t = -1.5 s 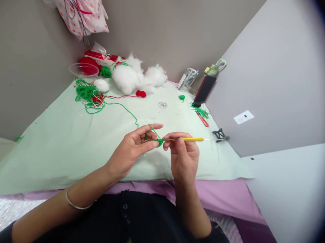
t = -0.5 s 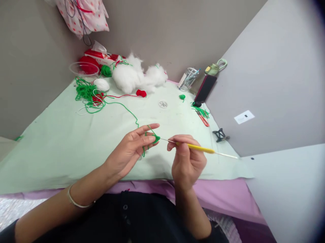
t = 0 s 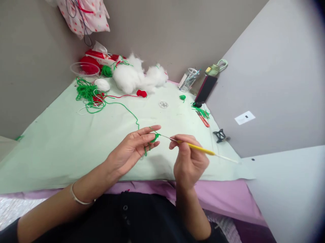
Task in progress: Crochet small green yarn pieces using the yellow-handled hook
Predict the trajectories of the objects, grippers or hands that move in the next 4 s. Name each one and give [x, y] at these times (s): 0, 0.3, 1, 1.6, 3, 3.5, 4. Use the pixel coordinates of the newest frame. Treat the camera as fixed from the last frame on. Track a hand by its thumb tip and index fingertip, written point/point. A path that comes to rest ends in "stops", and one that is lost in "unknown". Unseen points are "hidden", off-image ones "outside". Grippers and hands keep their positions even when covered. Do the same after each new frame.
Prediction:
yellow-handled crochet hook: [198, 148] [191, 142] [179, 168] [183, 154] [201, 156] [182, 167] [181, 158]
small green crochet piece with working yarn: [155, 137] [161, 142] [158, 143] [161, 145] stops
left hand: [160, 136]/[163, 129] [164, 143]/[163, 127] [161, 142]/[161, 128] [165, 141]/[165, 127] [160, 143]/[163, 130] [160, 139]/[162, 128] [164, 143]/[161, 123]
right hand: [177, 141]/[171, 137] [175, 138]/[169, 136] [164, 152]/[157, 146] [166, 145]/[160, 140] [178, 149]/[170, 145] [168, 150]/[162, 144] [167, 145]/[161, 139]

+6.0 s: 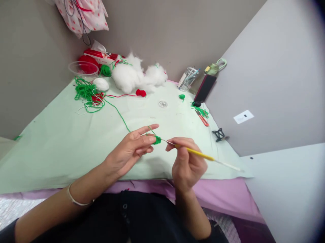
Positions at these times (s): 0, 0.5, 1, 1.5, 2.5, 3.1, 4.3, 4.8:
yellow-handled crochet hook: [198, 153] [192, 153] [190, 141] [192, 140] [200, 150] [197, 147] [153, 114] [152, 128]
small green crochet piece with working yarn: [157, 140] [159, 141] [164, 144] [163, 142] [159, 141] [156, 138] [146, 113] [149, 120]
left hand: [161, 139]/[161, 127] [163, 139]/[166, 129] [164, 143]/[163, 126] [162, 138]/[168, 129] [162, 139]/[165, 129] [161, 137]/[164, 129] [147, 107]/[145, 110] [148, 119]/[145, 120]
right hand: [176, 146]/[169, 141] [174, 144]/[168, 140] [179, 138]/[172, 137] [182, 136]/[175, 136] [178, 144]/[172, 140] [178, 141]/[172, 138] [148, 114]/[146, 117] [153, 118]/[152, 125]

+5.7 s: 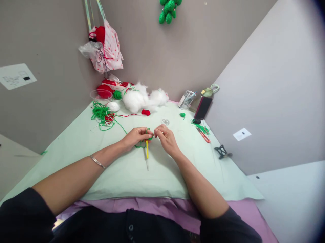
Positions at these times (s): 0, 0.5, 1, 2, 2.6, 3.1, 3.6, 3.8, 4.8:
left hand: [155, 136]/[152, 136] [154, 143]/[150, 143] [153, 138]/[153, 138] [155, 138]/[154, 138] [152, 137]/[150, 136] [153, 139]/[152, 139] [153, 136]/[148, 135] [153, 137]/[149, 134] [154, 135]/[149, 138]
right hand: [155, 130]/[156, 138] [155, 132]/[160, 140] [155, 130]/[159, 138] [153, 131]/[158, 140] [156, 131]/[155, 131] [154, 134]/[154, 137] [153, 137]/[152, 138] stops

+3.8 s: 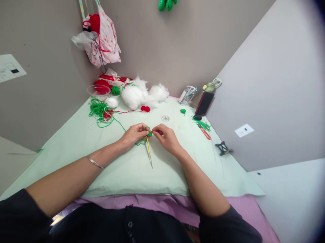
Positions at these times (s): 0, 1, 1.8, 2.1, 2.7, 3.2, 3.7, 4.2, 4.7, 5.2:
small green crochet piece with working yarn: [150, 134] [149, 135] [150, 134] [149, 135] [149, 134] [147, 135] [147, 134] [146, 134] [146, 133] [145, 130]
orange thread snips: [205, 133] [205, 133] [205, 133] [205, 133] [205, 133] [205, 133] [205, 133] [197, 129] [188, 125] [157, 129]
left hand: [153, 133]/[148, 131] [154, 131]/[149, 135] [152, 134]/[146, 131] [152, 135]/[147, 132] [151, 133]/[148, 131] [151, 134]/[145, 130] [150, 133]/[144, 130] [149, 133]/[143, 130] [149, 132]/[143, 129] [146, 128]/[141, 127]
right hand: [153, 133]/[151, 134] [152, 134]/[150, 135] [155, 136]/[152, 133] [150, 135]/[148, 132] [152, 136]/[152, 136] [155, 135]/[155, 135] [172, 126]/[169, 120] [199, 124]/[197, 124] [190, 126]/[188, 125] [159, 132]/[157, 132]

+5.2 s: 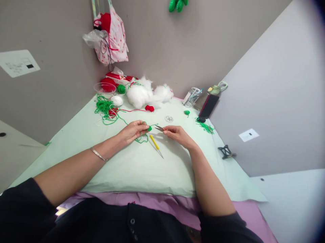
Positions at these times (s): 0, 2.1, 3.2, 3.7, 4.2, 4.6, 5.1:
yellow-handled crochet hook: [154, 142] [154, 142] [193, 152] [194, 151] [190, 150] [189, 158] [190, 160]
small green crochet piece with working yarn: [149, 129] [154, 135] [173, 152] [175, 150] [170, 149] [165, 152] [168, 147]
orange thread snips: [162, 129] [171, 129] stops
left hand: [151, 128]/[145, 126] [155, 136]/[151, 131] [156, 135]/[154, 136] unknown
right hand: [163, 132]/[161, 132] [237, 189]/[201, 183] [176, 147]/[173, 147] [177, 146]/[176, 144] [172, 146]/[173, 144] [167, 150]/[168, 149] [169, 149]/[171, 148]

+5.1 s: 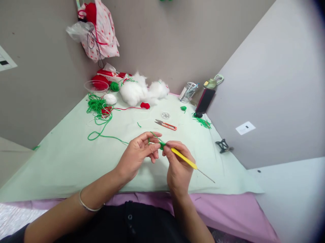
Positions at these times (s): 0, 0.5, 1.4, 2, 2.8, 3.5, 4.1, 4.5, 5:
yellow-handled crochet hook: [184, 158] [183, 154] [188, 149] [191, 149] [192, 149] [171, 178] [175, 172] [188, 155] [193, 149]
small green crochet piece with working yarn: [162, 145] [161, 145] [161, 149] [160, 150] [160, 151] [160, 151] [160, 151] [163, 152] [158, 153]
left hand: [165, 144]/[163, 137] [161, 144]/[164, 136] [162, 147]/[164, 136] [160, 146]/[164, 137] [161, 146]/[164, 137] [165, 150]/[162, 135] [165, 149]/[165, 137] [164, 148]/[165, 138] [163, 151]/[166, 139]
right hand: [164, 146]/[166, 146] [168, 147]/[164, 144] [174, 146]/[169, 145] [175, 146]/[169, 145] [180, 147]/[172, 148] [163, 158]/[157, 152] [165, 154]/[159, 149] [173, 148]/[168, 147] [181, 147]/[174, 148]

